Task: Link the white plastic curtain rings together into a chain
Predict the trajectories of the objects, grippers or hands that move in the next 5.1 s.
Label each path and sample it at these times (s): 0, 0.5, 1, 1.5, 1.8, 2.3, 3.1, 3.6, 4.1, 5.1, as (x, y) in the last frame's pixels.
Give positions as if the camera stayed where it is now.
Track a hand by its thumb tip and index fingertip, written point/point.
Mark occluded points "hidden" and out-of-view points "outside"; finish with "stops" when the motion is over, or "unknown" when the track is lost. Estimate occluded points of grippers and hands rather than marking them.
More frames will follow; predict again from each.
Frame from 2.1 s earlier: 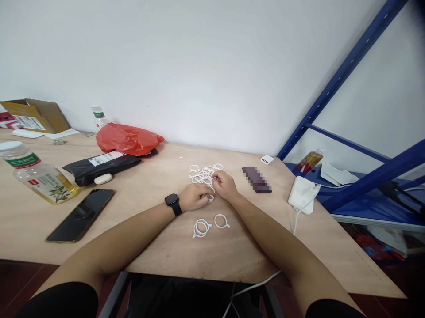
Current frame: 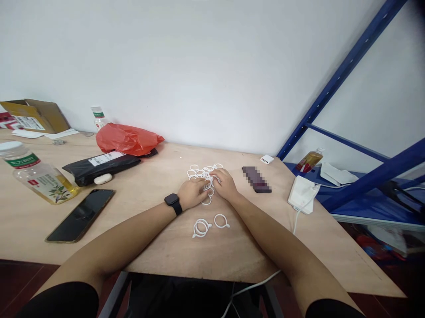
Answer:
white curtain ring: (220, 221) (220, 221) (219, 209) (219, 209) (214, 209) hidden hidden hidden hidden hidden
white curtain ring: (202, 225) (202, 225) (200, 220) (200, 215) (200, 212) (199, 206) (200, 207) (204, 204) (205, 205) (208, 191)
white curtain ring: (200, 229) (200, 229) (200, 229) (200, 229) (203, 223) (204, 218) stops
left hand: (210, 191)/(211, 183) (219, 217)/(222, 210) (216, 213)/(217, 208) (216, 239)/(223, 217) (217, 219)/(220, 211) (209, 187)/(208, 190) (210, 200)/(207, 200) (213, 209)/(208, 203) (205, 201)/(208, 200) (202, 188)/(212, 186)

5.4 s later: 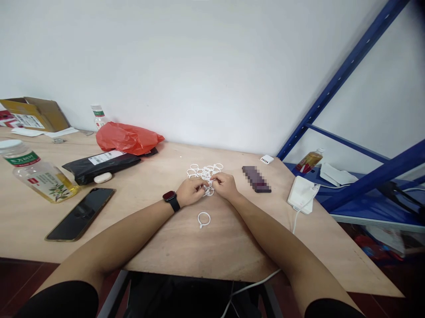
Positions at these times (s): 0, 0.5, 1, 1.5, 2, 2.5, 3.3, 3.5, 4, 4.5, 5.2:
white curtain ring: (204, 218) (204, 218) (204, 218) (204, 219) (204, 212) (205, 205) (208, 191) hidden hidden hidden hidden
left hand: (203, 188)/(210, 187) (201, 188)/(208, 190) (202, 185)/(209, 184) (212, 221)/(213, 206) (215, 209)/(205, 205) (214, 216)/(206, 205) (205, 192)/(211, 191) (203, 192)/(207, 192) (202, 191)/(207, 192) (202, 190)/(206, 193) (203, 188)/(211, 188)
right hand: (216, 181)/(209, 181) (216, 178)/(210, 172) stops

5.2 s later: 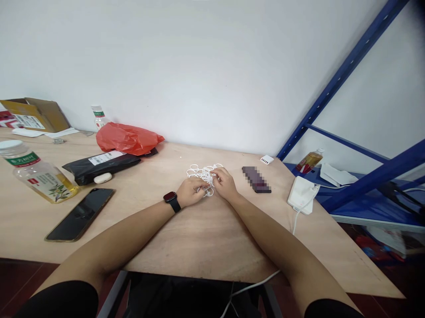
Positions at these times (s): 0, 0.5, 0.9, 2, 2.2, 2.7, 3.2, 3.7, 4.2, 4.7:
left hand: (203, 188)/(211, 188) (202, 188)/(212, 187) (202, 186)/(209, 187) (203, 201)/(200, 170) (203, 201)/(200, 171) (204, 192)/(198, 171) (208, 186)/(204, 167) (209, 181)/(209, 172) (207, 178)/(206, 177) (206, 177)/(206, 178)
right hand: (215, 176)/(209, 173) (215, 176)/(209, 173) (215, 174)/(210, 172) (204, 188)/(204, 172) (202, 191)/(202, 172) (207, 180)/(203, 175) (211, 174)/(209, 170) (212, 175)/(209, 172) (209, 178)/(205, 175) (209, 178)/(206, 177)

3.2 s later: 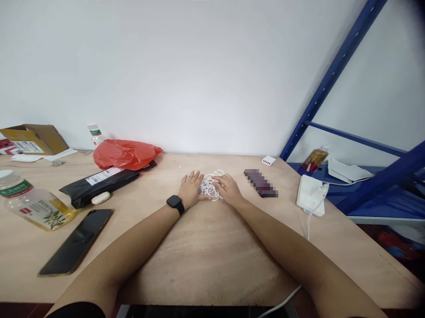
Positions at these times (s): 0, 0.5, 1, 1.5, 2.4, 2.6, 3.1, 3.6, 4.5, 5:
white curtain ring: hidden (213, 196) (213, 196) (213, 195) (213, 209) (213, 209) (213, 218) (211, 223) stops
left hand: (211, 195)/(205, 175) (211, 190)/(210, 180) (209, 187)/(208, 186) (207, 187)/(207, 187) (202, 184)/(204, 185) (203, 189)/(207, 188) (204, 188)/(206, 182) (194, 176)/(196, 175) (205, 184)/(208, 182) (208, 187)/(208, 186)
right hand: (213, 182)/(210, 178) (214, 184)/(210, 180) (211, 186)/(207, 184) (211, 186)/(208, 186) (213, 189)/(209, 190) (215, 188)/(210, 188) (202, 214)/(200, 203) (198, 210)/(194, 204) (208, 188)/(204, 184) (211, 186)/(208, 186)

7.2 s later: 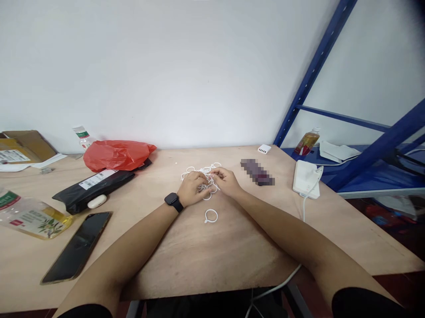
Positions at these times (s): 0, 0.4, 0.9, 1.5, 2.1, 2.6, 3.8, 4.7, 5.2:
white curtain ring: (207, 195) (210, 195) (209, 218) stops
white curtain ring: hidden hidden hidden (211, 188) (212, 187) (211, 187) (210, 207) stops
white curtain ring: hidden hidden hidden hidden hidden hidden (207, 183) (206, 189) (207, 195)
left hand: (212, 190)/(209, 185) (210, 193)/(210, 186) (207, 188)/(209, 185) (204, 180)/(205, 180) (205, 181)/(207, 179) (206, 181)/(208, 180) (211, 184)/(211, 178) (208, 182)/(208, 183) (205, 188)/(208, 184)
right hand: (211, 175)/(209, 174) (213, 196)/(209, 200) (201, 200)/(201, 201) (208, 181)/(205, 181) (209, 180)/(206, 179) (209, 181)/(208, 182) (214, 181)/(213, 181) (210, 180)/(207, 182) (209, 195)/(209, 196)

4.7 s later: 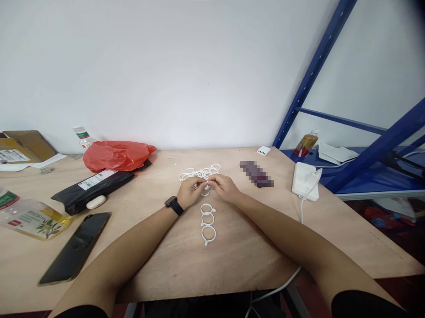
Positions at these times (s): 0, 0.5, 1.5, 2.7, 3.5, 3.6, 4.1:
white curtain ring: (205, 190) (206, 196) (201, 218) (201, 218) (199, 220) (196, 221) (195, 220)
white curtain ring: hidden hidden (204, 187) (205, 186) (207, 211) stops
left hand: (207, 183)/(207, 184) (204, 189)/(207, 186) (205, 185)/(206, 183) (208, 187)/(209, 180) (197, 190)/(201, 186) (199, 189)/(201, 186) (204, 184)/(205, 184)
right hand: (209, 181)/(207, 183) (208, 196)/(209, 197) (211, 186)/(208, 185) (211, 182)/(205, 182) (207, 207)/(203, 210) (205, 205)/(201, 208) (206, 186)/(203, 182)

